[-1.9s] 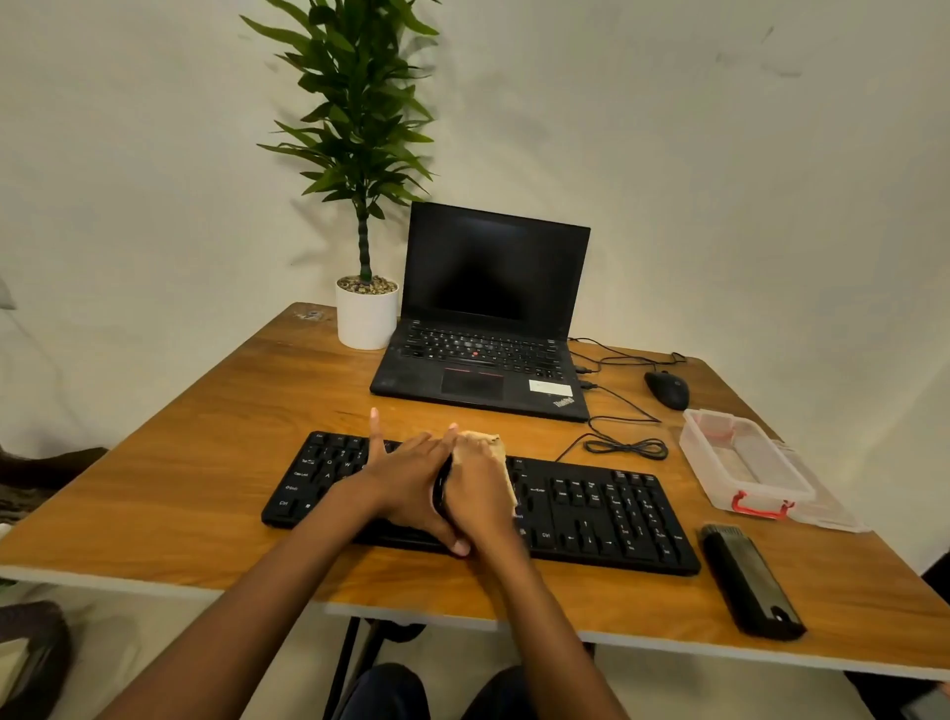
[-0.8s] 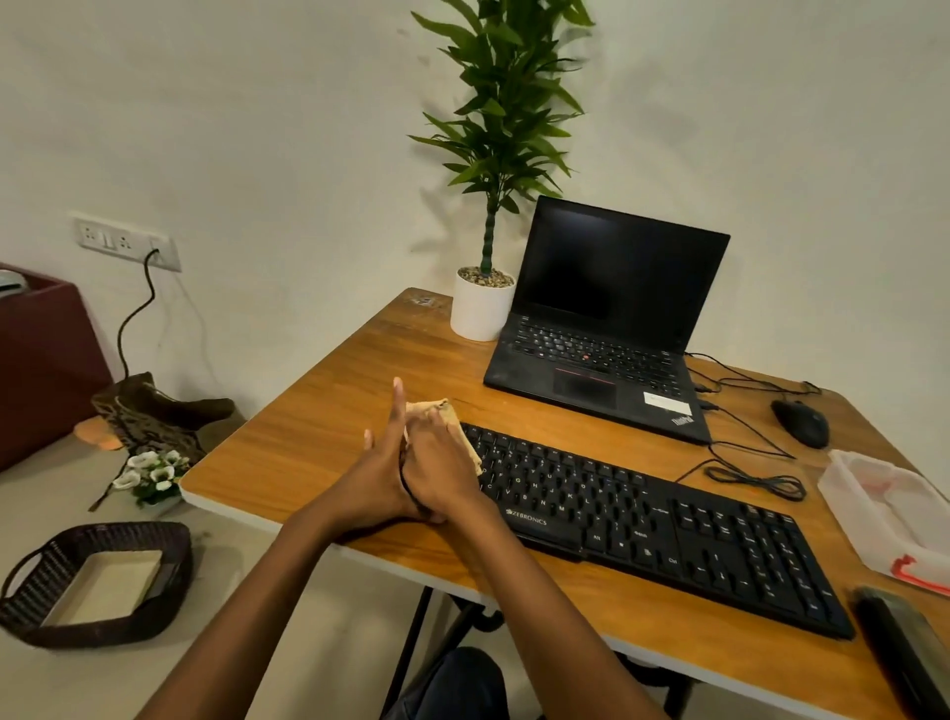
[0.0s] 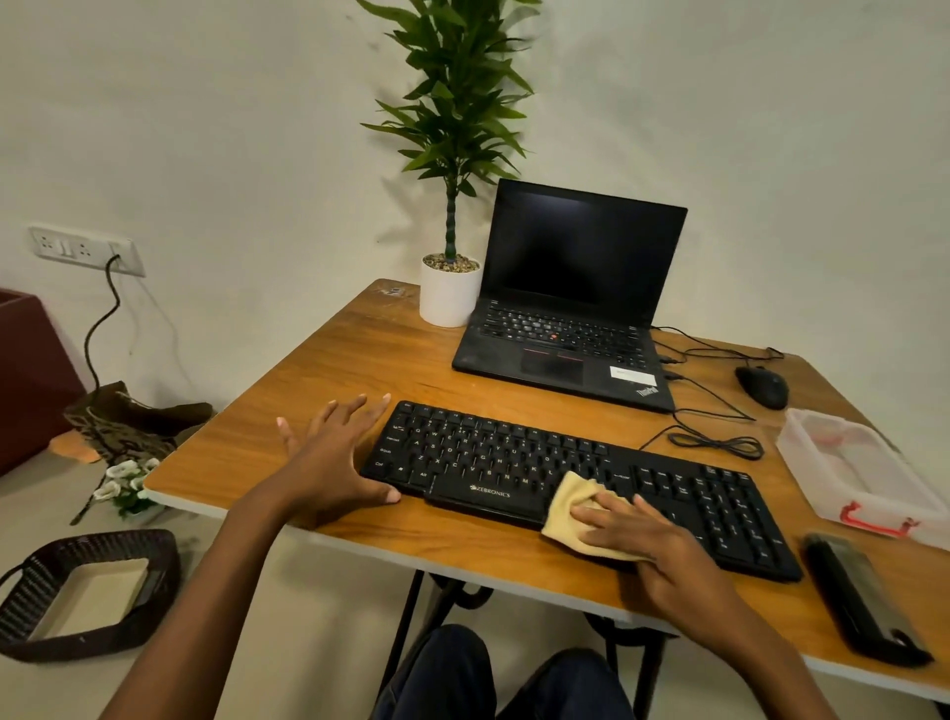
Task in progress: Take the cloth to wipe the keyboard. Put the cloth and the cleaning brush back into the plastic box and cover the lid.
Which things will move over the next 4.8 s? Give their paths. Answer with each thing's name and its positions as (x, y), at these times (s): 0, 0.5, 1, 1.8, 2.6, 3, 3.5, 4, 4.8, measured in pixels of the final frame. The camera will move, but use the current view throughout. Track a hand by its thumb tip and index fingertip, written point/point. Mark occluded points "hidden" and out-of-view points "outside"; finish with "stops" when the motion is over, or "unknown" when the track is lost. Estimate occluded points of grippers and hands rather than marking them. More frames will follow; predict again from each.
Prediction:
yellow cloth: (586, 517) (753, 424) (737, 531) (574, 513) (547, 571) (547, 571) (547, 571) (547, 571) (554, 563)
black external keyboard: (572, 478) (572, 478) (572, 478) (572, 478) (567, 481) (565, 462) (567, 418) stops
left hand: (407, 490)/(380, 379) (604, 527)/(603, 455) (610, 529)/(603, 455) (569, 476)/(556, 443) (474, 505)/(471, 478) (469, 485)/(482, 449) (481, 428)/(498, 398) (492, 448)/(506, 431) (531, 500)/(542, 504)
right hand: (637, 554)/(572, 532) (772, 460)/(764, 422) (719, 577)/(718, 507) (602, 501)/(579, 459) (662, 576)/(664, 535) (667, 521)/(665, 485) (658, 463)/(655, 435) (667, 482)/(665, 460) (604, 556)/(602, 561)

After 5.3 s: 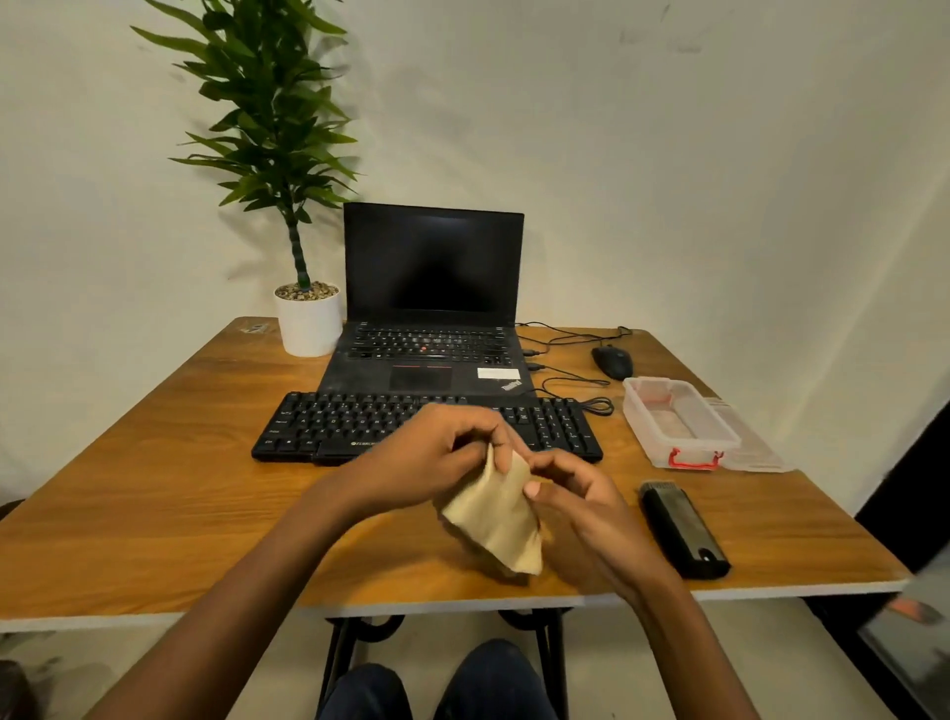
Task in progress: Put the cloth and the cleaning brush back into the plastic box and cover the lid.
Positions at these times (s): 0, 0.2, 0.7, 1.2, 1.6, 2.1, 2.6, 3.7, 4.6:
yellow cloth: (497, 512) (543, 481) (624, 457) (677, 402) (659, 417) (682, 415) (682, 415) (682, 415) hidden
black cleaning brush: (683, 528) (683, 528) (683, 528) (683, 528) (683, 528) (683, 528) (689, 477) (673, 462) (670, 422)
left hand: (489, 446)/(509, 465) (537, 402)/(547, 425) (609, 408)/(602, 393) (667, 359)/(657, 353) (675, 366)/(673, 364) (627, 400)/(641, 404) (638, 422)/(653, 435) (667, 414)/(665, 417) (638, 406)/(642, 380)
right hand: (525, 485)/(510, 473) (558, 459)/(562, 442) (633, 417)/(623, 417) (692, 402)/(693, 385) (669, 424)/(672, 408) (665, 477)/(672, 475) (699, 468)/(666, 458) (668, 441)/(666, 435) (676, 397)/(696, 400)

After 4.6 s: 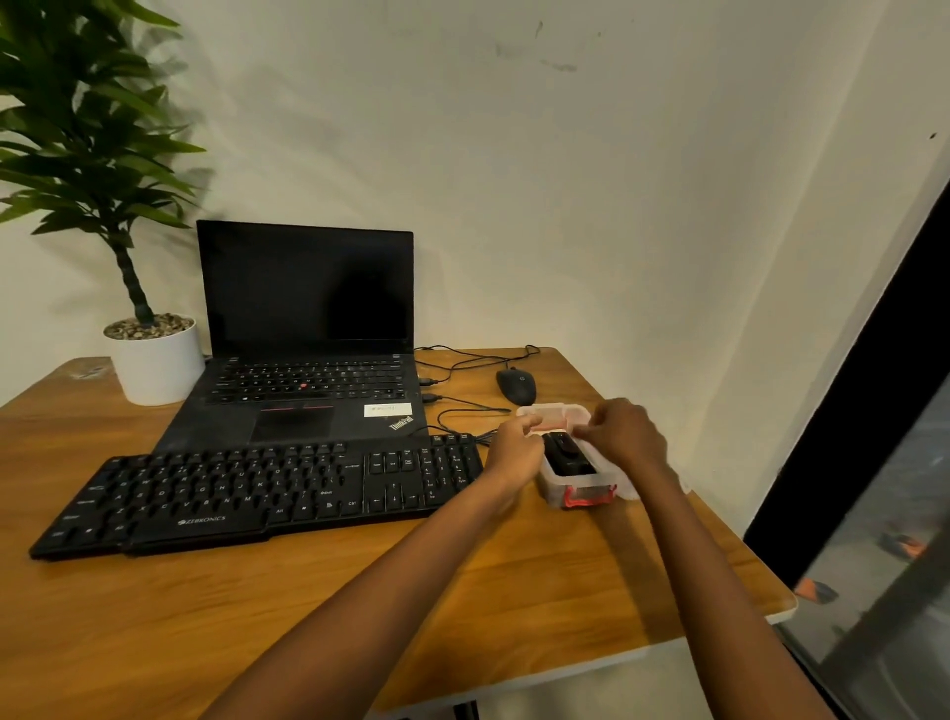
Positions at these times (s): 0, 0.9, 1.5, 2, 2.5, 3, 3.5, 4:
clear plastic lid: (631, 485) (584, 409) (566, 429) (570, 431) (574, 440) (569, 434) stops
left hand: (530, 441)/(535, 410) (535, 441)/(529, 420) (542, 441)/(533, 424) (553, 445)/(568, 456) (559, 450)/(569, 454) (590, 469)/(571, 455) (596, 481)/(570, 456) (578, 495)/(575, 446)
right hand: (570, 427)/(591, 428) (585, 431)/(595, 412) (580, 453)/(570, 436) (553, 508)/(592, 469) (591, 468)/(592, 453) (591, 451)/(590, 455) (580, 405)/(574, 404) (575, 401)/(574, 400)

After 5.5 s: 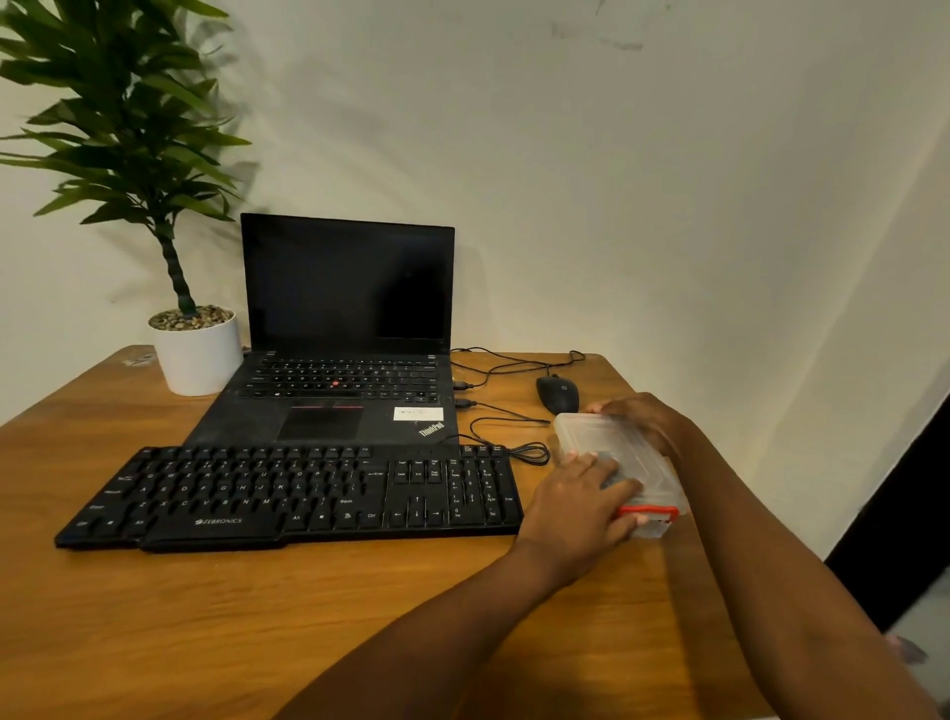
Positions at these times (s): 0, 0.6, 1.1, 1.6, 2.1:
right hand: (591, 419)/(592, 419) (601, 413)/(590, 408) (588, 407)/(586, 400) (591, 414)/(588, 416) (595, 399)/(589, 399)

